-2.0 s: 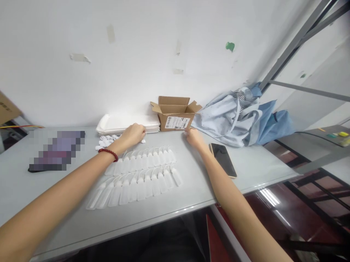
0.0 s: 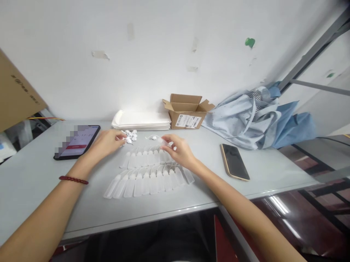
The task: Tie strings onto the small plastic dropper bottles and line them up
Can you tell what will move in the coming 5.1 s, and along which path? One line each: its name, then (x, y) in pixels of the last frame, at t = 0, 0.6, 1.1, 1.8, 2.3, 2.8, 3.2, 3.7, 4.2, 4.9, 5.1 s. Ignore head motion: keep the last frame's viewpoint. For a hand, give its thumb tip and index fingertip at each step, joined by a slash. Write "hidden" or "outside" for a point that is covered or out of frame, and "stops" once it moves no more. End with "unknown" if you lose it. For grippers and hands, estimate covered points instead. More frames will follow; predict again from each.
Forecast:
small white bottle cap: hidden (129, 140) (153, 139) (155, 140) (156, 142) (158, 144) (158, 145) (158, 146) (156, 143) stops
left hand: (126, 141)/(127, 141) (133, 142)/(135, 141) (154, 139)/(156, 141) (155, 140)/(158, 139) (157, 142)/(157, 146) (159, 146)/(159, 144) (160, 147)/(160, 151) (161, 147)/(160, 151) (157, 142)/(158, 152) (157, 143)/(157, 152) (157, 146)/(157, 146)

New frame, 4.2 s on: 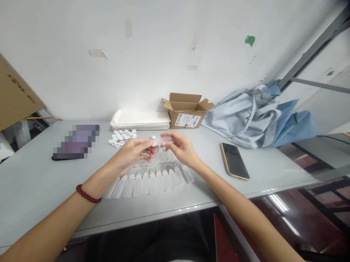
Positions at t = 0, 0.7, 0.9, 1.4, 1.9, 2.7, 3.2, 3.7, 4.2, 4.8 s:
small translucent dropper bottle: (162, 141) (160, 142) (161, 142) (181, 128) (184, 129) stops
small translucent dropper bottle: hidden hidden hidden (181, 153) (181, 153) (183, 152) (174, 138) (162, 144) (162, 139) (161, 142)
small white bottle cap: (154, 137) (154, 137) (154, 137) (154, 137) (153, 136) (146, 138) (153, 139) (154, 139) stops
small white bottle cap: (155, 143) (154, 143) (154, 143) (175, 127) (179, 129) stops
left hand: (156, 142)/(157, 152) (156, 143)/(156, 152) (155, 146)/(156, 145) (150, 137)/(154, 136) (154, 139)/(155, 137) (147, 141)/(146, 139) (155, 141)/(155, 139) (156, 142)/(157, 138) (156, 141)/(155, 139) (156, 138)/(155, 146)
right hand: (162, 144)/(161, 138) (164, 143)/(160, 140) (164, 141)/(161, 142) (181, 129)/(178, 127) (186, 131)/(183, 127) (183, 152)/(190, 154) (172, 141)/(176, 143) (162, 150)/(158, 149) (164, 141)/(164, 138) (166, 135)/(166, 143)

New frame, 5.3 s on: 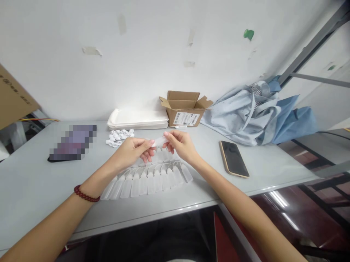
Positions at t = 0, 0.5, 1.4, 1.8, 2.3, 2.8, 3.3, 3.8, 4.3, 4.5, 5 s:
small translucent dropper bottle: (160, 142) (159, 139) (159, 140) (160, 140) (159, 141) (180, 131) (183, 131) stops
small translucent dropper bottle: (175, 153) (175, 153) (175, 153) (175, 153) (175, 153) (175, 153) (175, 153) (175, 153) (176, 152) (179, 151) (165, 141)
small white bottle cap: (153, 144) (151, 139) (152, 140) (153, 140) (151, 142) (174, 132) (178, 130) stops
small white bottle cap: hidden hidden hidden hidden hidden hidden hidden (129, 136) (139, 134) (141, 135) (150, 138)
left hand: (156, 142)/(154, 153) (156, 142)/(153, 142) (154, 141)/(155, 150) (155, 140)/(156, 148) (156, 143)/(154, 153) (126, 136)/(131, 137) (133, 140)/(137, 138) (132, 138)/(133, 136) (140, 137)/(139, 134) (142, 138)/(141, 135) (153, 140)/(154, 138)
right hand: (164, 132)/(164, 140) (162, 137)/(162, 135) (163, 139)/(163, 139) (164, 136)/(165, 140) (163, 138)/(165, 144) (181, 129)/(182, 131) (185, 131)/(185, 132) (186, 131)/(185, 130) (176, 152)/(184, 154) (178, 148)/(185, 150) (163, 140)/(161, 143)

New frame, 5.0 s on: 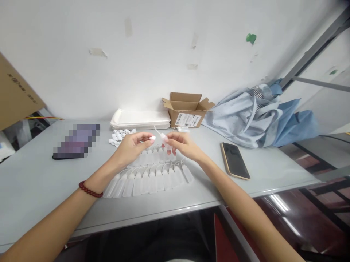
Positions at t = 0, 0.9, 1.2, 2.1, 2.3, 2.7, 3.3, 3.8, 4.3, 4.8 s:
small translucent dropper bottle: (167, 141) (161, 144) (161, 144) (159, 142) (160, 142) (160, 140) (159, 140) (161, 141) (162, 141) (159, 141)
left hand: (156, 140)/(156, 138) (155, 140)/(154, 146) (155, 140)/(154, 145) (153, 137)/(153, 147) (156, 143)/(154, 146) (156, 138)/(154, 149) (155, 139)/(155, 146) (157, 143)/(155, 152) (157, 143)/(156, 148) (156, 138)/(153, 152)
right hand: (165, 140)/(163, 143) (163, 139)/(165, 139) (160, 143)/(167, 140) (163, 141)/(162, 144) (163, 139)/(164, 145) (165, 137)/(166, 146) (163, 138)/(163, 139) (166, 137)/(167, 143) (165, 135)/(172, 146) (163, 141)/(160, 139)

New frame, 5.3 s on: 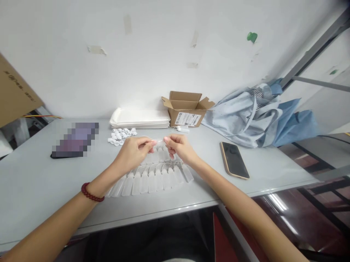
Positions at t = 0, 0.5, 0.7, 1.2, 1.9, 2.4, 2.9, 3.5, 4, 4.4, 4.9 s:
small translucent dropper bottle: (160, 143) (178, 130) (180, 133) (183, 133) stops
small translucent dropper bottle: hidden (171, 153) (171, 153) (171, 153) (171, 153) (173, 153) (163, 140) (161, 143) stops
small white bottle cap: (154, 143) (173, 129) (175, 133) (178, 132) stops
small white bottle cap: hidden hidden hidden hidden hidden (143, 135) (151, 138) (153, 140) (154, 142) stops
left hand: (158, 143)/(154, 153) (123, 137)/(125, 136) (127, 137)/(130, 135) (135, 136)/(139, 136) (133, 133)/(137, 133) (146, 135)/(140, 136) (152, 137)/(151, 137) (155, 142)/(155, 143) (157, 144)/(157, 144) (156, 141)/(154, 149) (157, 143)/(157, 148)
right hand: (163, 138)/(169, 146) (180, 129)/(179, 131) (183, 132)/(181, 133) (184, 134)/(184, 132) (185, 137)/(183, 137) (174, 152)/(181, 153) (162, 142)/(161, 145) (163, 141)/(162, 141) (165, 137)/(164, 141) stops

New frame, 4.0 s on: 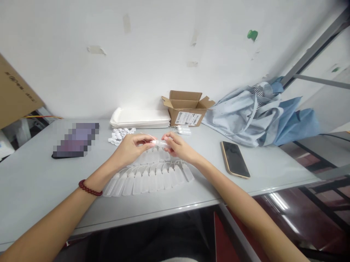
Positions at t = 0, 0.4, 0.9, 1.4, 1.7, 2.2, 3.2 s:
left hand: (157, 144)/(157, 143) (156, 140)/(155, 148) (157, 143)/(157, 148) (160, 146)/(159, 148) (154, 136)/(155, 148) (157, 141)/(157, 146) (157, 141)/(154, 152)

